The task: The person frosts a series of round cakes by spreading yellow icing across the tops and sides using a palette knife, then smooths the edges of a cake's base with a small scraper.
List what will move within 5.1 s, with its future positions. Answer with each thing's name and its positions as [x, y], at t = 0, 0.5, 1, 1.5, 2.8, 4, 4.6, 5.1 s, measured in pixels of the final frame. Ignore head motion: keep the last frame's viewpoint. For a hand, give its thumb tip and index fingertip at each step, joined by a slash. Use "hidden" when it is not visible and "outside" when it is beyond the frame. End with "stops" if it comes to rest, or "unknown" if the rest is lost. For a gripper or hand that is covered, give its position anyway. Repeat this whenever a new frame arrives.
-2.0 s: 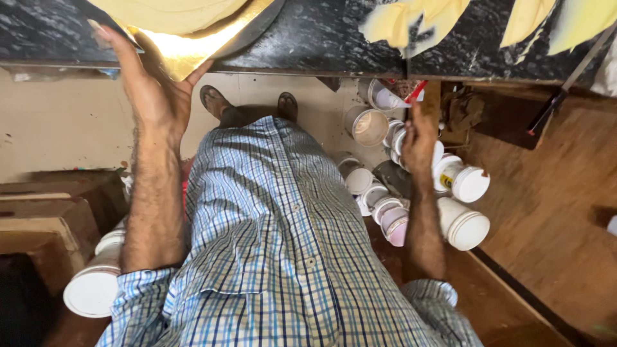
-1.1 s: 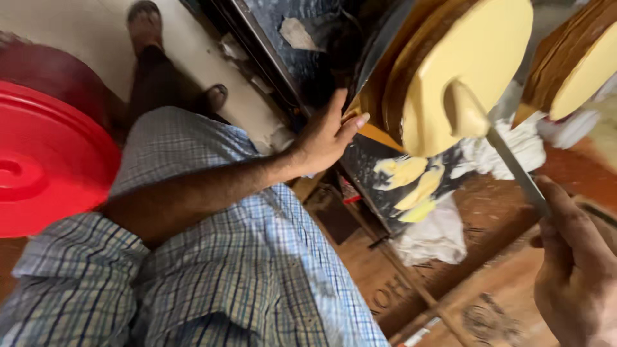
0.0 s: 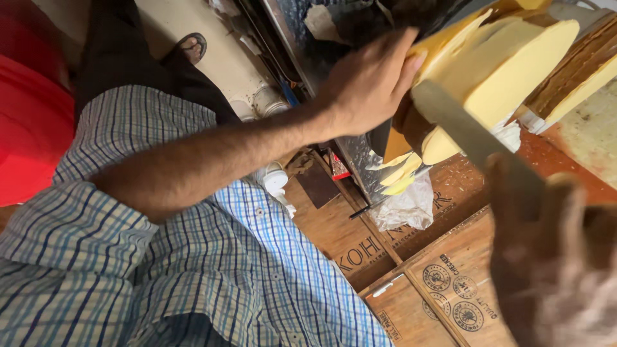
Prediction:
palette knife with blue handle: [487, 154] [435, 247] [376, 164] [389, 166] [533, 214] [449, 183] [400, 205] [391, 171]
round yellow-iced cake on gold board: [487, 82] [474, 149] [394, 105] [393, 90] [480, 133] [471, 117] [408, 137] [417, 88]
round black cake turntable: [424, 43] [382, 132] [388, 128] [380, 116] [424, 95] [426, 87] [352, 155] [360, 126]
left hand: [414, 60]/[413, 45] [399, 107]/[390, 77] [374, 139]/[369, 91] [369, 123]/[360, 81] [386, 156]/[379, 116] [393, 128]/[393, 91] [355, 113]/[349, 90] [370, 115]/[358, 112]
right hand: [501, 196]/[508, 179] [418, 270]/[432, 255] [363, 180]/[370, 173] [370, 180]/[382, 175] [537, 256]/[544, 225] [465, 218]/[477, 199] [387, 215]/[398, 209] [379, 181]/[387, 175]

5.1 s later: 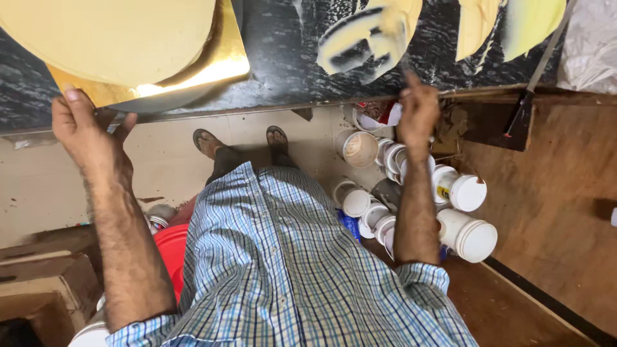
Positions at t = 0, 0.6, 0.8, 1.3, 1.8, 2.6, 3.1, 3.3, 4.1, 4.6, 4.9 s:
palette knife with blue handle: [405, 66] [349, 90] [410, 75] [386, 138] [118, 27] [94, 25] [325, 139] [482, 107] [502, 82] [427, 90] [374, 140]
round yellow-iced cake on gold board: [116, 29] [124, 55] [144, 65] [210, 37] [139, 29] [141, 29] [172, 26] [253, 30] [148, 28] [155, 24] [189, 31]
round black cake turntable: [164, 96] [160, 109] [166, 107] [186, 118] [148, 71] [149, 53] [128, 34] [161, 61] [247, 24] [290, 36] [300, 26]
left hand: [71, 95]/[89, 100] [66, 100]/[84, 102] [70, 101]/[89, 102] [118, 95]/[121, 90] [148, 82]/[159, 80] [155, 72]/[160, 67] [134, 65]/[146, 59] [185, 109]/[194, 102] [101, 131]/[108, 105] [129, 130]/[130, 105] [129, 126]/[137, 108]
right hand: [406, 92]/[409, 75] [372, 113]/[364, 91] [415, 109]/[409, 83] [392, 147]/[388, 125] [112, 20]/[91, 18] [102, 66]/[111, 56] [374, 187]/[334, 129] [481, 176]/[494, 130] [503, 119]/[512, 95] [427, 118]/[441, 98] [381, 160]/[382, 139]

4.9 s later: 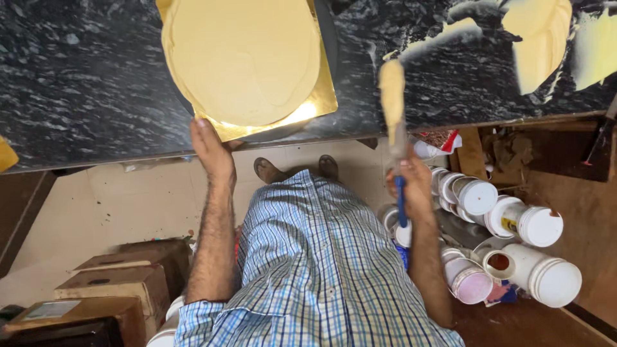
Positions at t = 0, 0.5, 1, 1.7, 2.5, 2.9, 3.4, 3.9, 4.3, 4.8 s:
palette knife with blue handle: [397, 140] [393, 106] [485, 109] [486, 97] [249, 62] [246, 35] [424, 104] [513, 92] [439, 112] [475, 136]
round yellow-iced cake on gold board: [243, 53] [222, 54] [232, 70] [286, 20] [267, 51] [255, 43] [307, 27] [258, 104] [238, 102] [276, 102]
round black cake turntable: [326, 43] [315, 50] [271, 120] [235, 78] [252, 49] [238, 39] [302, 115] [263, 137] [253, 137] [263, 135]
left hand: [197, 121]/[204, 111] [193, 125]/[199, 111] [189, 117]/[196, 101] [256, 104]/[248, 99] [265, 80]/[268, 74] [251, 73]/[257, 68] [249, 56]/[255, 61] [203, 110]/[202, 103] [192, 115]/[202, 103] [192, 116]/[201, 107]
right hand: [403, 157]/[405, 139] [393, 150]/[403, 125] [486, 147]/[490, 128] [502, 130]/[490, 90] [230, 30]/[237, 45] [248, 30]/[246, 40] [479, 140]/[431, 112] [513, 120]/[522, 101] [456, 140]/[453, 110] [484, 148]/[483, 131]

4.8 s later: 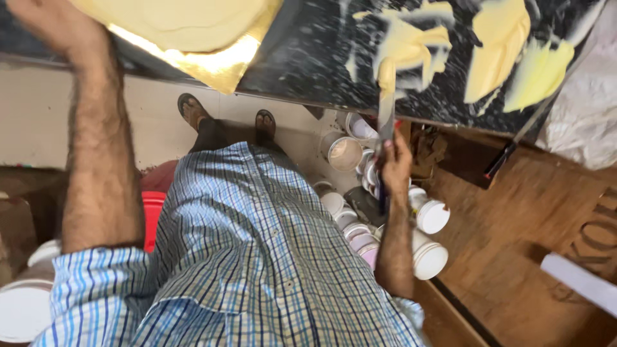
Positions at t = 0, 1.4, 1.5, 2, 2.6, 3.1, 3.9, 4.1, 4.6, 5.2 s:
palette knife with blue handle: [386, 125] outside outside [251, 37] [428, 117] [430, 97] [372, 93] [369, 133] [414, 115] outside
round yellow-iced cake on gold board: [178, 17] outside outside outside outside outside outside outside [198, 12] outside
round black cake turntable: [154, 58] outside outside outside [200, 71] [209, 62] [207, 77] [211, 70] [218, 68] outside
left hand: outside [221, 21]/[220, 4] [213, 16]/outside outside [103, 31]/[122, 20] [84, 10]/outside [101, 30]/[110, 4] [100, 29]/outside [119, 40]/[122, 18] [251, 27]/[257, 22]
right hand: [390, 139]/[393, 122] outside outside [271, 41]/[246, 19] [421, 129]/[436, 119] [417, 111]/[431, 99] [357, 123]/[373, 103] [378, 150]/[373, 135] [415, 140]/[419, 123] [474, 14]/outside

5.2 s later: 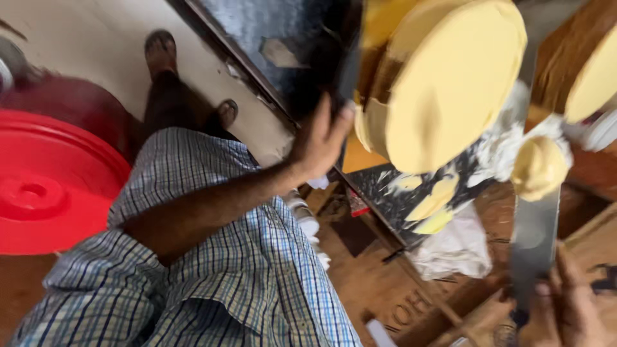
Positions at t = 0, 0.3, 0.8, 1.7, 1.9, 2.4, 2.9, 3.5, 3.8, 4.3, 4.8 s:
palette knife with blue handle: [533, 241] [473, 88] [463, 68] [442, 288] [466, 264] [387, 232] [410, 244] [390, 229] [389, 228] [416, 217] [397, 216]
round yellow-iced cake on gold board: [448, 82] [410, 70] [412, 57] [440, 148] [474, 198] [416, 145] [415, 155] [417, 173] [425, 183] [451, 183] [434, 114]
round black cake turntable: [349, 67] [375, 81] [391, 89] [350, 172] [342, 179] [320, 165] [342, 182] [361, 173] [395, 201] [377, 194] [450, 188]
left hand: [343, 106]/[341, 93] [351, 114]/[340, 101] [355, 120]/[342, 109] [370, 81]/[360, 63] [354, 121]/[353, 90] [327, 50]/[323, 55] [351, 67]/[334, 67] [335, 200]/[338, 169] [327, 205]/[347, 159] [346, 155]/[336, 110] [307, 62]/[290, 84]
right hand: [536, 278]/[546, 241] [541, 136]/[523, 95] [505, 106]/[480, 80] [474, 321]/[472, 295] [437, 291]/[462, 280] [361, 251]/[380, 239] [405, 257]/[421, 237] [382, 243]/[399, 222] [381, 243]/[396, 222] [384, 245]/[405, 231] [374, 233]/[395, 221]

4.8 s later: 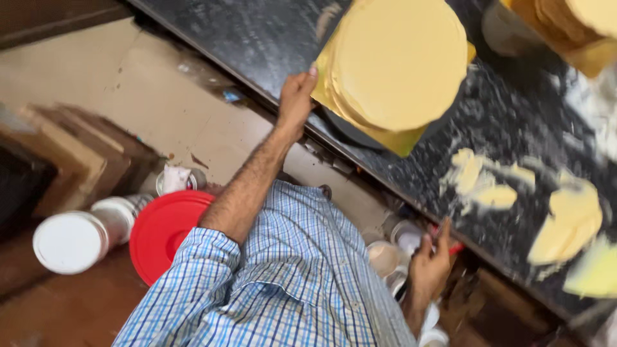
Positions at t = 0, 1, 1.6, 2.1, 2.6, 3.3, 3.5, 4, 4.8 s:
palette knife with blue handle: [449, 212] [454, 246] [505, 295] [545, 270] [475, 238] [552, 267] [545, 278] [453, 207] [460, 208]
round yellow-iced cake on gold board: [395, 60] outside [348, 15] stops
round yellow-topped layer cake on gold board: [574, 19] hidden hidden [499, 13] [375, 48] [385, 46] [377, 48] [386, 63] [390, 65]
left hand: [314, 70]/[313, 95] outside [543, 23]/[540, 27] [489, 10]/outside [320, 81]/[323, 67] [332, 91]/[333, 95] [328, 98]/[318, 97] [336, 106]/[333, 91] [344, 110]/[322, 92]
right hand: [427, 236]/[449, 220] [436, 261]/[456, 252] [460, 301]/[477, 299] [521, 270]/[542, 278] [455, 270]/[475, 258] [513, 280]/[536, 270] [514, 285]/[540, 277] [433, 226]/[460, 222] [424, 231]/[449, 222]

